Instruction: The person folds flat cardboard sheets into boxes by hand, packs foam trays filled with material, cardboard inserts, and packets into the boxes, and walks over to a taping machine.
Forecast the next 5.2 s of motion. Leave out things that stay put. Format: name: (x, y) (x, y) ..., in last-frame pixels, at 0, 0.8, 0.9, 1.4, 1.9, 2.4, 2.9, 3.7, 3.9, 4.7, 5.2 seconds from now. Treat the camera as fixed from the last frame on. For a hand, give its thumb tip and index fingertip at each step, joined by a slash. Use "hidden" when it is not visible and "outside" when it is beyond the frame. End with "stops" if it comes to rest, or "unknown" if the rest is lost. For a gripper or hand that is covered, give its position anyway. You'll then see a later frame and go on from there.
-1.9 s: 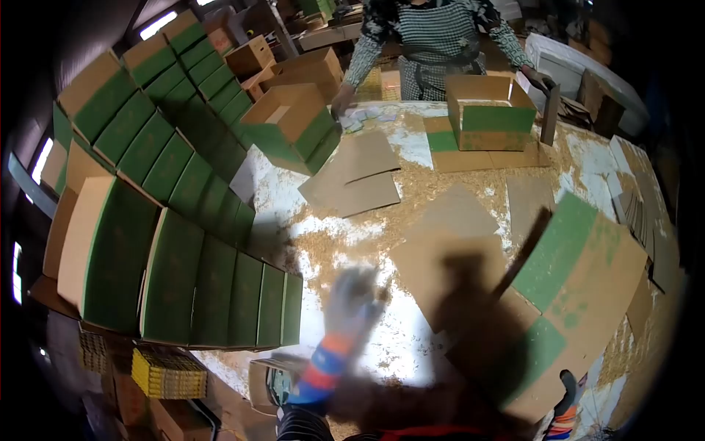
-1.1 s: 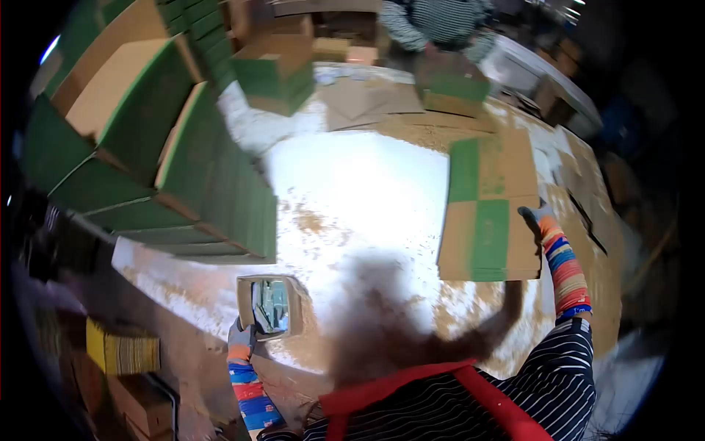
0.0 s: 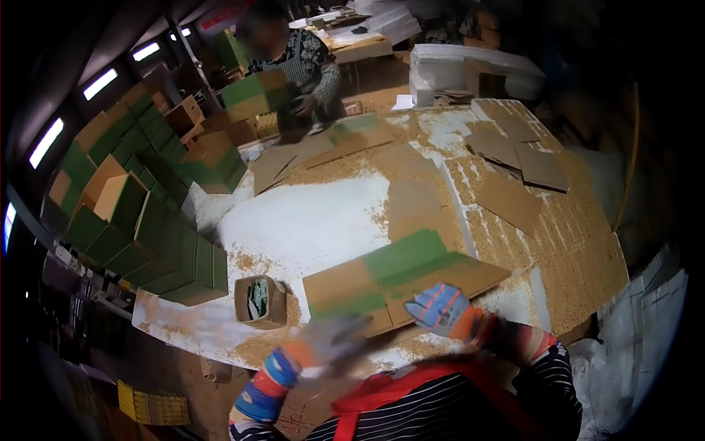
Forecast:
green and brown cardboard box: (397, 284) (342, 269) (345, 277) (359, 291) (367, 280) (363, 277) (362, 275) (360, 294) (363, 288) (349, 317) (369, 297)
filled white foam tray: hidden hidden hidden hidden (533, 243) (533, 243) (533, 243) (495, 274) (495, 269) (364, 302) (371, 300)
left hand: (359, 343)/(363, 319) (330, 283)/(333, 268) (303, 272)/(306, 253) (319, 295)/(307, 267) (319, 319)/(316, 303) (312, 283)/(304, 263) (313, 285)/(301, 267) (309, 289)/(301, 276) (313, 290)/(305, 273) (305, 281)/(315, 279) (255, 293)/(246, 298)
right hand: (420, 320)/(415, 307) (381, 304)/(364, 280) (380, 276)/(374, 265) (381, 304)/(373, 273) (408, 312)/(424, 277) (342, 428)/(350, 401) (472, 212)/(474, 213) (507, 278)/(521, 256) (513, 262)/(520, 243) (381, 272)/(374, 255) (399, 289)/(399, 284)

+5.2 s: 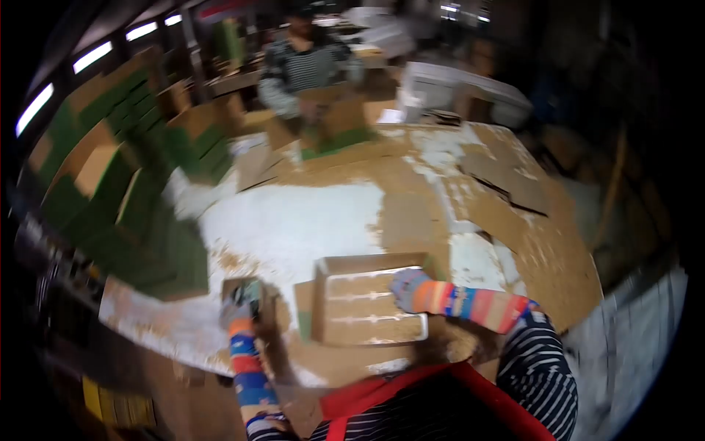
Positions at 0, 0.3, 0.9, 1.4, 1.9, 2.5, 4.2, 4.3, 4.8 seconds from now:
green and brown cardboard box: (369, 300) (369, 300) (369, 300) (374, 315) (379, 308) (318, 227) (310, 222) stops
green and brown cardboard box: hidden hidden hidden hidden hidden (345, 317) (371, 311) (379, 320) (379, 316)
brown cardboard insert: (498, 220) (498, 220) (475, 211) (362, 319) (311, 219) stops
left hand: (247, 295)/(234, 300) (246, 306)/(237, 308) (365, 304)/(362, 269) (314, 312)/(323, 301) (349, 326)/(336, 308) (370, 360)/(358, 324) (321, 307)/(300, 273) (345, 321)/(303, 279) (325, 315)/(318, 323)
right hand: (400, 297)/(399, 292) (418, 278)/(419, 259) (482, 232)/(481, 222) (396, 344)/(381, 336) (411, 318)/(415, 290) (354, 216)/(347, 220) (403, 325)/(393, 302) (402, 301)/(399, 271) (419, 311)/(427, 272)

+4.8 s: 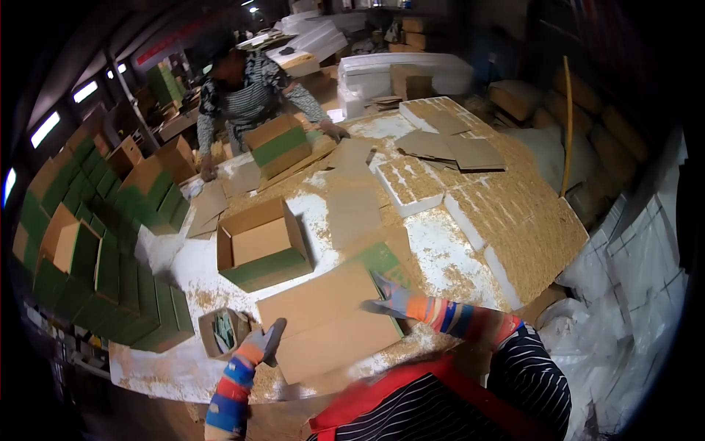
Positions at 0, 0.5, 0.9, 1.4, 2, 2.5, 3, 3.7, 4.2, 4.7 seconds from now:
green and brown cardboard box: (328, 320) (340, 302) (335, 292) (344, 291) (348, 312) (339, 300) (342, 294) (342, 294) (345, 304) (349, 299)
filled white foam tray: (534, 259) (534, 259) (520, 264) (488, 261) (336, 293) (338, 299) (348, 300) (348, 300) (348, 300) hidden
grey-brown cardboard insert: hidden hidden hidden hidden hidden hidden (361, 222) (405, 230) (360, 282) (252, 231)
small pale packet: hidden hidden hidden hidden hidden hidden (223, 337) (319, 293) hidden hidden
left hand: (282, 329)/(281, 338) (275, 311)/(267, 297) (277, 297)/(272, 285) (289, 298)/(287, 285) (285, 295)/(281, 286) (278, 293)/(275, 286) (227, 343)/(218, 348) (296, 310)/(275, 282) (293, 312)/(292, 296) (318, 311)/(313, 305)
right hand: (366, 308)/(368, 266) (412, 315)/(415, 288) (527, 288)/(530, 284) (510, 301)/(511, 284) (378, 272)/(367, 257) (363, 279)/(366, 265) (373, 241)/(367, 228) (424, 220)/(425, 219) (340, 325)/(330, 320) (395, 288)/(388, 267)

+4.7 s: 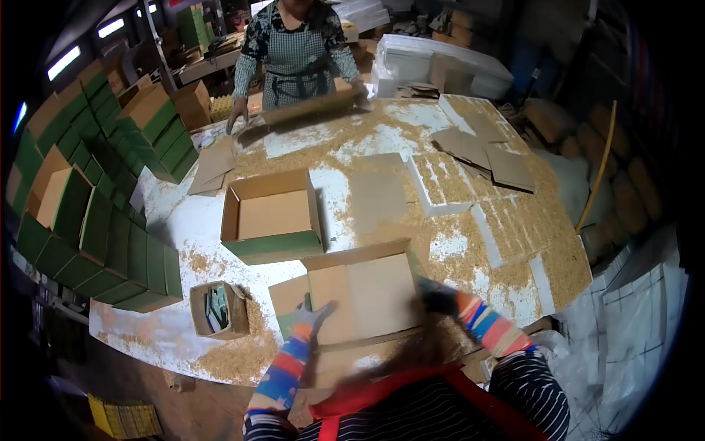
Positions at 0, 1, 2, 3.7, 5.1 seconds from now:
green and brown cardboard box: (363, 298) (267, 205) stops
green and brown cardboard box: hidden (320, 311) (354, 310) (346, 297) (355, 313)
filled white foam tray: (510, 226) (510, 226) (510, 226) (510, 226) (382, 241)
left hand: (326, 303)/(320, 293) (240, 264)/(231, 255) (296, 327)/(297, 307) (265, 306)/(255, 287) (301, 292)/(287, 272)
right hand: (416, 297)/(411, 272) (315, 200)/(319, 191) (371, 325)/(365, 286) (411, 320)/(417, 290) (431, 232)/(420, 218)

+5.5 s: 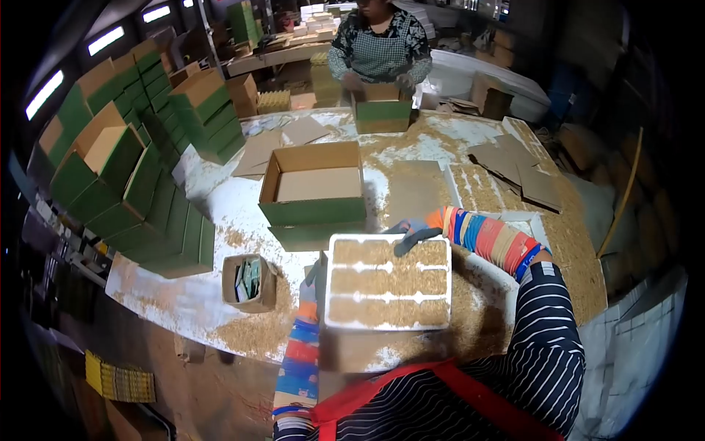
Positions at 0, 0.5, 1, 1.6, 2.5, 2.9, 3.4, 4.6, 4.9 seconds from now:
green and brown cardboard box: (380, 303) (387, 290) (387, 287) (386, 289) (386, 289) (386, 289) (386, 289) (381, 298) (417, 254)
filled white foam tray: (389, 282) (385, 296) (382, 298) (383, 297) (383, 297) (383, 297) (383, 297) hidden hidden
brown cardboard insert: hidden hidden hidden (419, 235) (419, 235) (449, 229) (491, 187) (306, 158) (306, 158)
left hand: (322, 271)/(324, 260) (329, 265)/(329, 262) (333, 264)/(333, 258) (295, 270)/(291, 257) (236, 284)/(232, 284) (230, 281)/(226, 275) (228, 277)/(226, 271) (340, 305)/(334, 287) (357, 264)/(352, 238)
right hand: (398, 257)/(381, 243) (388, 275)/(376, 258) (395, 279)/(384, 267) (463, 272)/(465, 257) (440, 221)/(445, 204) (462, 244)/(468, 233) (517, 207)/(513, 206) (420, 304)/(424, 286) (462, 288)/(460, 275)

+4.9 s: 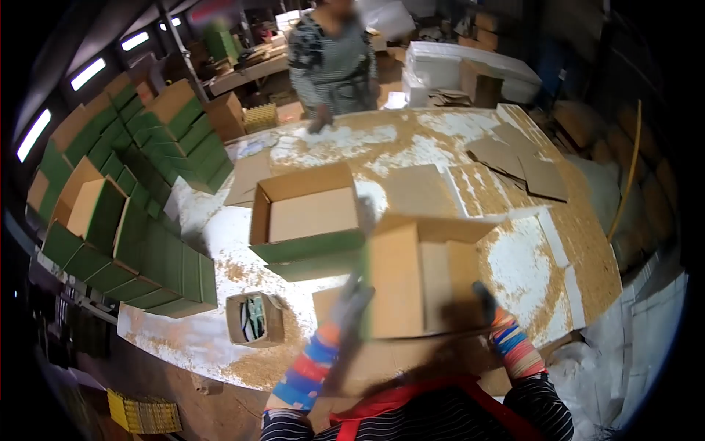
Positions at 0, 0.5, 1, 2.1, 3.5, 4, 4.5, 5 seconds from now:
green and brown cardboard box: (424, 278) (297, 197) (291, 193) stops
green and brown cardboard box: hidden (373, 322) (396, 320) (409, 314) (363, 343) (369, 321) stops
grey-brown cardboard insert: (421, 192) (421, 192) (421, 192) (421, 192) (421, 192) (421, 192) (421, 192) (401, 226)
left hand: (361, 300)/(352, 273) (249, 257)/(252, 246) (369, 372)/(366, 344) (364, 332)/(365, 313) (353, 337)/(304, 301) (331, 352)/(321, 337) (318, 330)/(314, 302) (318, 333)/(322, 305)
right hand: (474, 302)/(471, 287) (348, 189)/(353, 182) (431, 309)/(442, 285) (427, 322)/(426, 272) (403, 306)/(406, 289) (437, 335)/(434, 294) (431, 289)/(428, 274) (435, 212)/(441, 201)

